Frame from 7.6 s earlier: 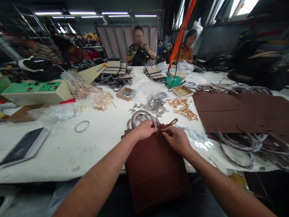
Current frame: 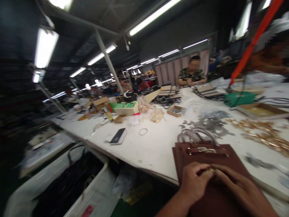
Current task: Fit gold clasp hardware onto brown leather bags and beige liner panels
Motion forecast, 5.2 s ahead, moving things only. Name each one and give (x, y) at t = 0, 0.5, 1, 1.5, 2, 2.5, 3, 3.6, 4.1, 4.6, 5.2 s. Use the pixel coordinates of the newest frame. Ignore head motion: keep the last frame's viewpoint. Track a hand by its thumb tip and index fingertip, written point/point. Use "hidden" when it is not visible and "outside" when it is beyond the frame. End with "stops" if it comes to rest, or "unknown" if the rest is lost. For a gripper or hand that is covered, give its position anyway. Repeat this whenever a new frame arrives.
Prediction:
brown leather bag panel with beige lining: (217, 196) (218, 199) (215, 190) (219, 180) (224, 181) (223, 181) (224, 184) (226, 184) (228, 187) stops
small gold clasp: (211, 171) (206, 155) (201, 142) (217, 140) (216, 142) (213, 143) (213, 145) stops
left hand: (212, 174)/(213, 168) (202, 162)/(197, 153) (197, 151)/(186, 142) (196, 138)/(194, 138) (196, 139)/(204, 143) (195, 140)/(204, 143) (196, 141)/(204, 143) stops
right hand: (216, 174)/(212, 168) (210, 154)/(208, 159) (206, 142)/(199, 142) (220, 141)/(215, 138) (219, 143)/(211, 140) (217, 144)/(208, 142) (216, 145)/(208, 144) (216, 147)/(209, 145) (216, 147)/(210, 145) (214, 148)/(209, 145) (214, 148)/(209, 147)

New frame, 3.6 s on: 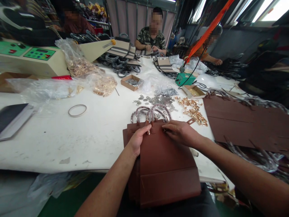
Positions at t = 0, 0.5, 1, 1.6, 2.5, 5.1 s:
brown leather bag panel with beige lining: (168, 162) (168, 162) (167, 162) (168, 161) (169, 162) (88, 118)
left hand: (151, 127)/(159, 127) (151, 127)/(159, 127) (151, 127)/(159, 128) (151, 128)/(158, 128) (152, 127)/(159, 127) (133, 132)/(126, 122)
right hand: (167, 131)/(162, 129) (167, 131)/(162, 129) (165, 132)/(161, 129) (165, 132)/(161, 131) (164, 132)/(161, 133) (208, 123)/(205, 119)

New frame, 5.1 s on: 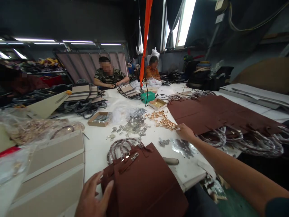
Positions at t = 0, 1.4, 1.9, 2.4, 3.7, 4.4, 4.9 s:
brown leather bag panel with beige lining: (149, 184) (144, 176) (150, 185) (157, 197) (161, 199) stops
small gold clasp: (176, 128) hidden hidden hidden (134, 175) (131, 175) (130, 173)
left hand: (108, 182)/(100, 172) (133, 178)/(125, 179) unknown

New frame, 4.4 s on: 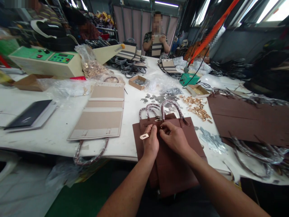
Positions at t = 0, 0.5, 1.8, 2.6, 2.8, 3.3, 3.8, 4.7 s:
brown leather bag panel with beige lining: (178, 157) (178, 156) (173, 148) (177, 155) (175, 151) (179, 156) (176, 158) (181, 165)
small gold clasp: (162, 128) (161, 127) (155, 123) hidden hidden hidden hidden hidden
small gold clasp: hidden hidden (212, 116) (189, 124) (181, 127) hidden hidden (197, 130)
left hand: (154, 126)/(157, 127) (155, 126)/(158, 126) (156, 118)/(151, 117) (180, 120)/(180, 122) (183, 119)/(180, 122) (186, 115)/(182, 115) (176, 127)/(172, 118) (184, 132)/(177, 126)
right hand: (161, 130)/(160, 129) (161, 130)/(159, 129) (213, 117)/(210, 118) (188, 126)/(184, 127) (182, 130)/(180, 127) (186, 119)/(182, 120) (187, 122)/(185, 124) (199, 133)/(196, 130)

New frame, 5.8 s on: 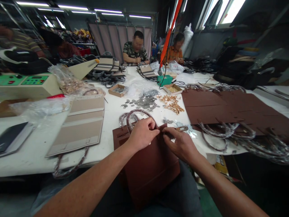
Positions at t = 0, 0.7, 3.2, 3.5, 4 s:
brown leather bag panel with beige lining: (150, 163) (148, 157) (143, 154) stops
left hand: (158, 131)/(151, 131) (160, 133)/(153, 133) (139, 150)/(139, 147) (139, 149)/(141, 145) (138, 147)/(140, 146)
right hand: (166, 136)/(162, 132) (163, 135)/(167, 129) (138, 147)/(140, 152) (141, 143)/(142, 148) (140, 144)/(142, 149)

